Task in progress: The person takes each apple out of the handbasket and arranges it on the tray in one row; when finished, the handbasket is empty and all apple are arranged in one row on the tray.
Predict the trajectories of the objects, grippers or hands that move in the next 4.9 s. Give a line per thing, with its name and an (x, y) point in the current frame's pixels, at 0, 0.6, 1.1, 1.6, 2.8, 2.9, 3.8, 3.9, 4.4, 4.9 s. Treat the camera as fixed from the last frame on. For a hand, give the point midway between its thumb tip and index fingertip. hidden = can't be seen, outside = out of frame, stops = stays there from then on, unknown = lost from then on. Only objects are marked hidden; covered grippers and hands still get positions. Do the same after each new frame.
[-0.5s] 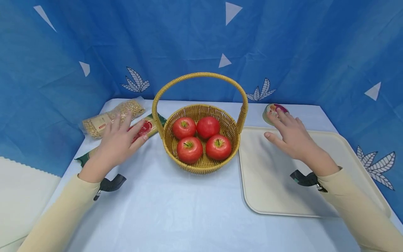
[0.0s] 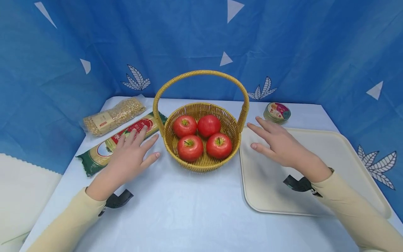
left hand: (157, 146) (175, 158) (179, 157) stops
right hand: (250, 136) (233, 138) (216, 144) (212, 147) (210, 154) (210, 155) (209, 155) (209, 154) (212, 151) (220, 145)

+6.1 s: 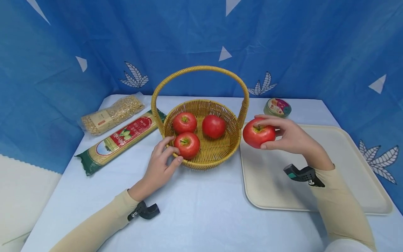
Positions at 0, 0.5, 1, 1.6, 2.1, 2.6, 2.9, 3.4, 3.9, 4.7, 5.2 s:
right hand: (257, 135) (260, 133) (258, 134) (256, 134) (257, 132) (259, 130) (259, 129) (269, 124) (244, 135) (186, 144) (183, 148)

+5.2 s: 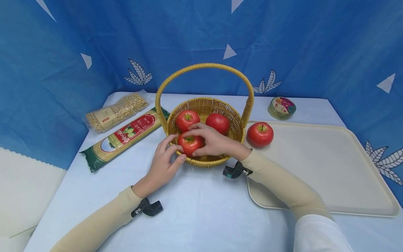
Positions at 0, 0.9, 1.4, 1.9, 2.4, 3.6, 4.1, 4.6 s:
red apple: (191, 144) (194, 146) (196, 148) (196, 147) (195, 147) (214, 142) (236, 135) (270, 132)
right hand: (187, 147) (189, 150) (194, 152) (191, 151) (190, 150) (209, 143) (234, 137) (269, 133)

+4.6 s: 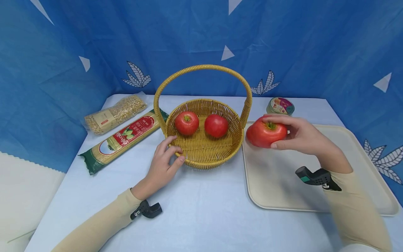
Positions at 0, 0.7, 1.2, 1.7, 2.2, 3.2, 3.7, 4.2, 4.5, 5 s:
red apple: (269, 132) (297, 129) (292, 132) (288, 136) stops
right hand: (267, 133) (299, 126) (293, 128) (288, 133) (290, 131) (292, 129) (293, 129) (299, 124) (300, 121) (247, 134)

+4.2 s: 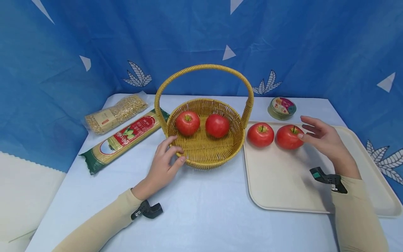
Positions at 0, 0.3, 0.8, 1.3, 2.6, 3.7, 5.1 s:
red apple: (217, 126) (217, 126) (217, 126) (217, 126) (212, 128) (210, 131) (211, 136)
right hand: (301, 124) (302, 121) (248, 134) (213, 123) (206, 122) (206, 129) (205, 139)

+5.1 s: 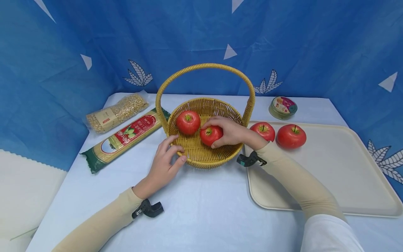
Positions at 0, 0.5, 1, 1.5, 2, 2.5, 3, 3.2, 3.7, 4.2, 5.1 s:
red apple: (212, 135) (211, 135) (219, 132) (243, 133) (282, 133) (317, 129) (325, 131) (324, 133) (319, 137) stops
right hand: (206, 138) (207, 138) (215, 134) (240, 135) (283, 132) (322, 123) (329, 124) (327, 127) (320, 131) (318, 135) (321, 136)

